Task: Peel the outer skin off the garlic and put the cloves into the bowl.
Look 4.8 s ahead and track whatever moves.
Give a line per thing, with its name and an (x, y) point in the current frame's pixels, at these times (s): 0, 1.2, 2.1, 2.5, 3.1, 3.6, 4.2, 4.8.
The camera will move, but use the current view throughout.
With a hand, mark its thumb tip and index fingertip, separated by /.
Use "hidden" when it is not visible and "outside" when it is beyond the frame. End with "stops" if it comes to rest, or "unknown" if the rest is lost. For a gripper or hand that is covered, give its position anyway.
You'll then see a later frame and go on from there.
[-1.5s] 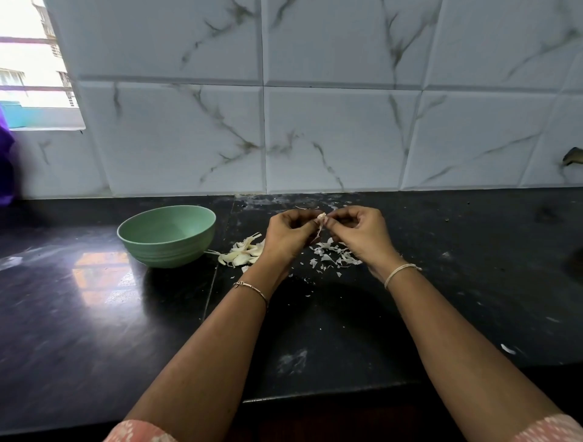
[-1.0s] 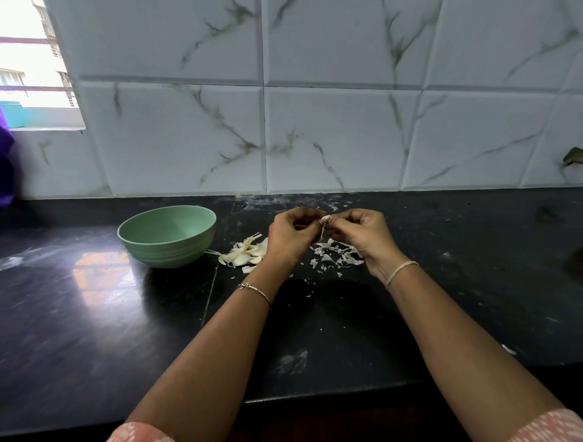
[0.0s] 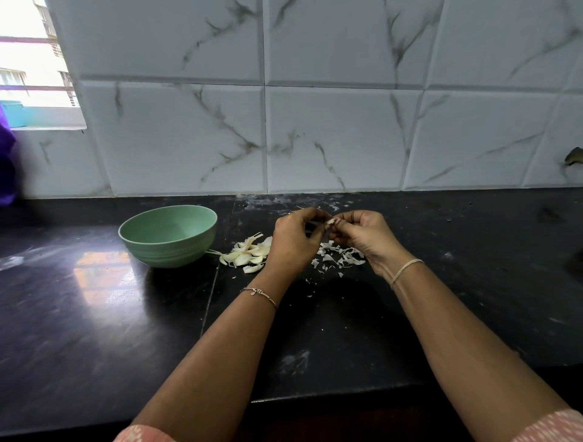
left hand: (323, 226)/(330, 217) (316, 219)/(315, 219) (322, 227)/(329, 221) (325, 228)/(328, 223) (326, 223)/(330, 220) (326, 227)/(325, 226) (338, 228)/(330, 225) (328, 225)/(326, 220)

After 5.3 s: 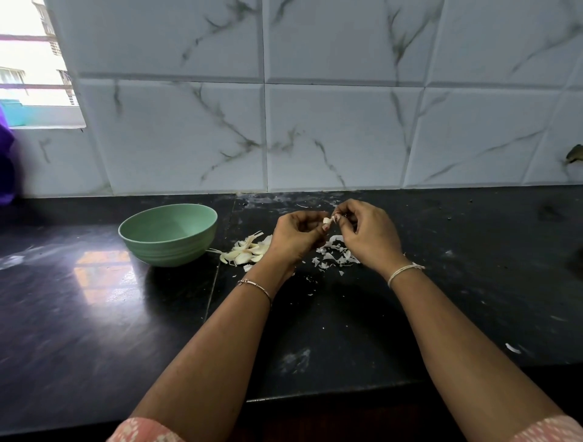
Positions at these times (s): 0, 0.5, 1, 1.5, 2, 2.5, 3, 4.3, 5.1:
left hand: (329, 227)/(327, 220) (328, 230)/(330, 221) (331, 229)/(325, 218) (331, 231)/(328, 221) (327, 226)/(325, 218) (322, 222)/(326, 216) (325, 221)/(324, 220) (327, 226)/(332, 219) (332, 239)/(333, 223)
right hand: (338, 216)/(334, 214) (352, 228)/(349, 227) (344, 213)/(338, 211) (332, 229)/(330, 227) (330, 227)/(329, 227) (345, 235)/(352, 235) (331, 223)/(329, 218) (331, 230)/(335, 231) (332, 236)/(334, 237)

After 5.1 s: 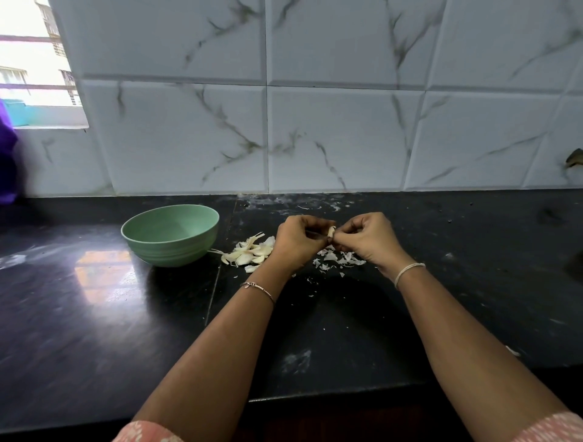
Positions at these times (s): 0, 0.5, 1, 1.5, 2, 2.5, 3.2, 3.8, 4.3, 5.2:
small garlic clove: (332, 232) (332, 232) (331, 230) (331, 226) (331, 222) (251, 194) hidden hidden hidden hidden
papery garlic bulb piece: (251, 249) (251, 249) (251, 249) (251, 249) (251, 249) (251, 249) (251, 249) (257, 251) (264, 246) (271, 239)
left hand: (333, 241)/(334, 225) (326, 236)/(338, 222) (325, 234)/(340, 220) (327, 231)/(334, 213) (326, 227)/(333, 219) (252, 197)/(252, 194) (223, 226)/(228, 218) (242, 257)/(248, 253) (253, 251)/(247, 248) (270, 246)/(264, 232)
right hand: (333, 238)/(335, 239) (333, 237)/(335, 239) (333, 232)/(334, 238) (338, 220)/(337, 224) (341, 228)/(341, 227) (345, 242)/(345, 234) (273, 250)/(267, 237) (269, 247)/(263, 247) (277, 262)/(280, 263) (273, 241)/(273, 237)

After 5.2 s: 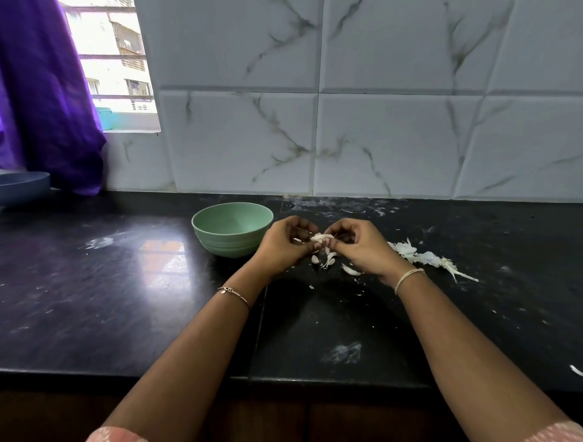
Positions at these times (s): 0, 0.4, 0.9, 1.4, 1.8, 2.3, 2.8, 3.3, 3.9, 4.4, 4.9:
papery garlic bulb piece: (320, 239) (318, 237) (315, 239) (315, 240) stops
small garlic clove: hidden hidden hidden hidden hidden hidden (329, 244) (373, 216) (355, 284) (345, 271) (349, 282)
left hand: (320, 245)/(315, 232) (318, 241)/(317, 234) (312, 242)/(311, 237) (315, 242)/(310, 241) (303, 249)/(306, 237) (314, 264)/(314, 253) (328, 244)/(326, 242) (321, 234)/(319, 243) (323, 235)/(321, 241) (322, 242)/(323, 243) (322, 246)/(324, 245)
right hand: (323, 241)/(323, 237) (321, 238)/(322, 238) (318, 240)/(319, 241) (321, 244)/(328, 244) (333, 241)/(332, 242) (334, 236)/(334, 232) (333, 248)/(332, 246) (380, 216)/(380, 214) (355, 286)/(358, 286) (349, 272)/(349, 272) (350, 277)/(351, 280)

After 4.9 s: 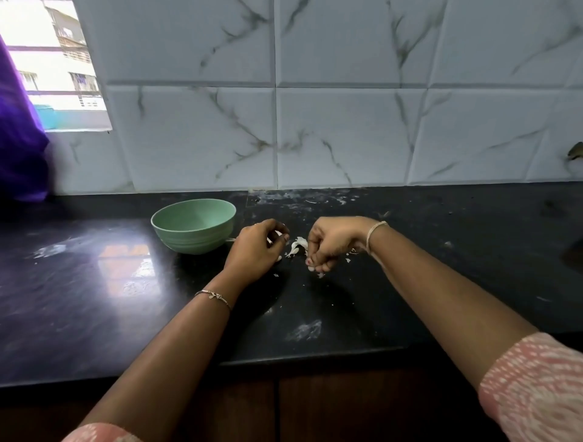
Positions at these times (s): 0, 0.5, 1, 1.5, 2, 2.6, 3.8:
small garlic clove: (311, 267) (316, 224) (336, 213) (334, 212) (336, 214) (331, 207) (333, 218)
left hand: (285, 235)/(287, 234) (308, 240)/(309, 219) (334, 215)/(332, 211) (327, 215)/(331, 209) (333, 217)/(333, 213) (329, 206)/(330, 204) (331, 217)/(334, 214)
right hand: (311, 262)/(312, 264) (314, 217)/(315, 230) (342, 198)/(342, 208) (335, 211)/(337, 215) (340, 214)/(335, 217) (352, 215)/(350, 220) (337, 222)/(335, 224)

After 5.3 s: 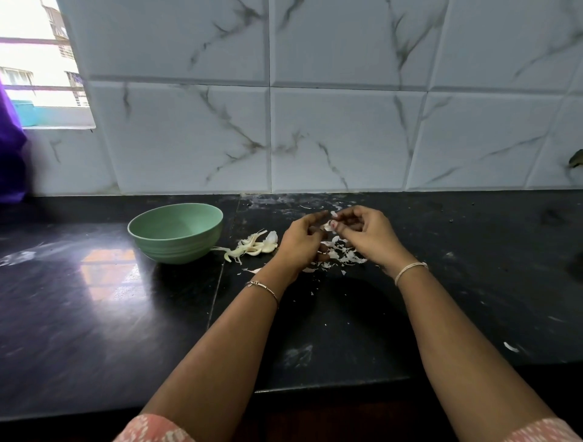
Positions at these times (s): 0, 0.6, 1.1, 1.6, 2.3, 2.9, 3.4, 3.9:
left hand: (322, 229)/(328, 216) (336, 231)/(331, 224) (328, 222)/(325, 218) (328, 223)/(325, 221) (327, 221)/(326, 217) (330, 225)/(327, 218) (335, 231)/(332, 219) (330, 233)/(331, 219)
right hand: (330, 226)/(334, 220) (340, 219)/(337, 219) (339, 216)/(336, 217) (332, 224)/(331, 222) (338, 220)/(335, 219) (344, 219)/(340, 219) (345, 239)/(343, 235) (349, 235)/(354, 232)

